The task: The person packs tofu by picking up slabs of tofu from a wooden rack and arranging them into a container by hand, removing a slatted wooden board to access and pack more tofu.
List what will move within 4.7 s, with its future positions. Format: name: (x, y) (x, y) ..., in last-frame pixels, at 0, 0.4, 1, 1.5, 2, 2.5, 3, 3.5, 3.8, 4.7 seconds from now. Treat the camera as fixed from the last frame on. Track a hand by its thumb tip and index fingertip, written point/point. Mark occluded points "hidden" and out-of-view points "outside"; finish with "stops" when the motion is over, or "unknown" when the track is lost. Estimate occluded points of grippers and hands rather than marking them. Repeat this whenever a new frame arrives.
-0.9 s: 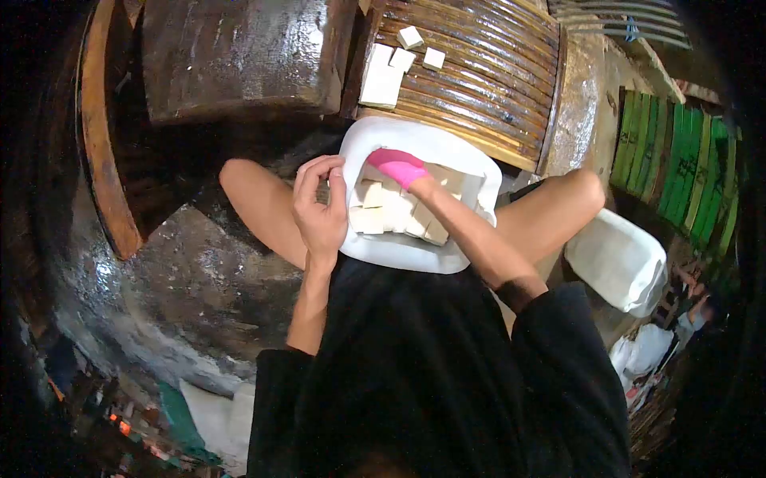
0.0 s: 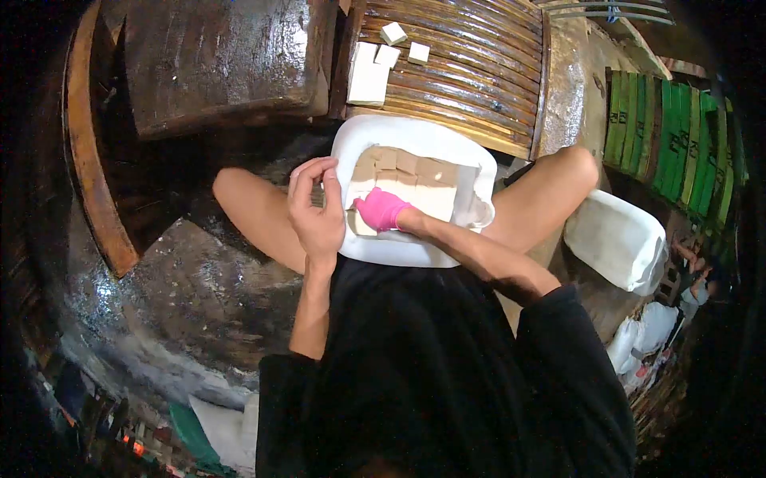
white tofu slab: (369, 76) (369, 76) (369, 76) (369, 68) (461, 100) (495, 117) (498, 114) (508, 116) (508, 117) (586, 191)
small white tofu cube: (419, 53) (419, 53) (419, 53) (419, 53) (419, 53) (419, 53) (419, 53) (419, 53) (419, 53) (436, 57)
left hand: (329, 171)/(331, 163) (330, 169)/(331, 160) (381, 115)/(374, 107) (378, 115)/(372, 110) (393, 111)/(383, 105) (488, 141)/(457, 97) (476, 144)/(467, 96) (480, 137)/(474, 93) (476, 139)/(465, 91) (464, 61)/(442, 42)
right hand: (358, 211)/(365, 209) (362, 195)/(371, 198) (384, 55)/(392, 41) (358, 92)/(359, 57) (439, 120)/(445, 91) (509, 103)/(513, 95) (496, 106)/(503, 96) (500, 116)/(511, 106) (508, 102)/(491, 101) (591, 138)/(530, 115)

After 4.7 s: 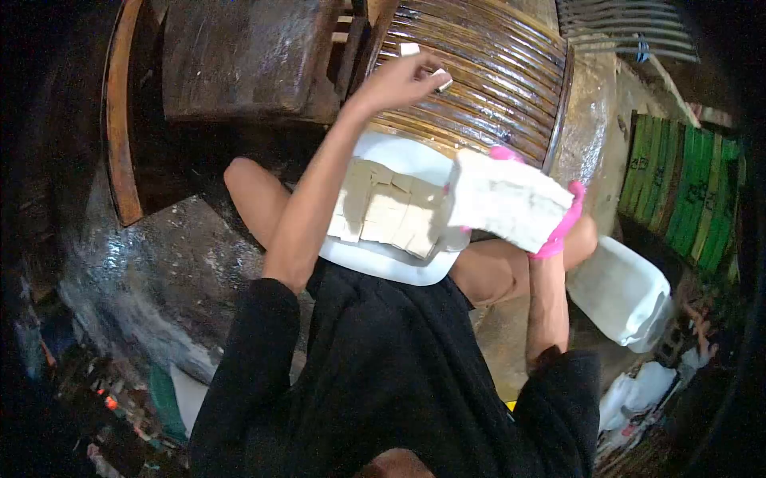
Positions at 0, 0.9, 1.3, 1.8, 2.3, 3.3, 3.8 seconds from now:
white tofu slab: (509, 201) (366, 209) stops
small white tofu cube: (409, 50) (409, 50) (409, 50) (409, 50) (409, 53) (362, 182) hidden
left hand: (454, 82)/(440, 64) (444, 110)/(431, 96) (433, 113)/(421, 103) (403, 111)/(394, 108) (408, 112)/(394, 106) (413, 78)/(405, 79) (404, 73)/(395, 77)
right hand: (566, 162)/(495, 133) (382, 181)/(388, 184) (386, 192)/(388, 189) (434, 85)/(452, 66) (399, 59)/(423, 40) (362, 175)/(363, 177) (346, 175)/(346, 174)

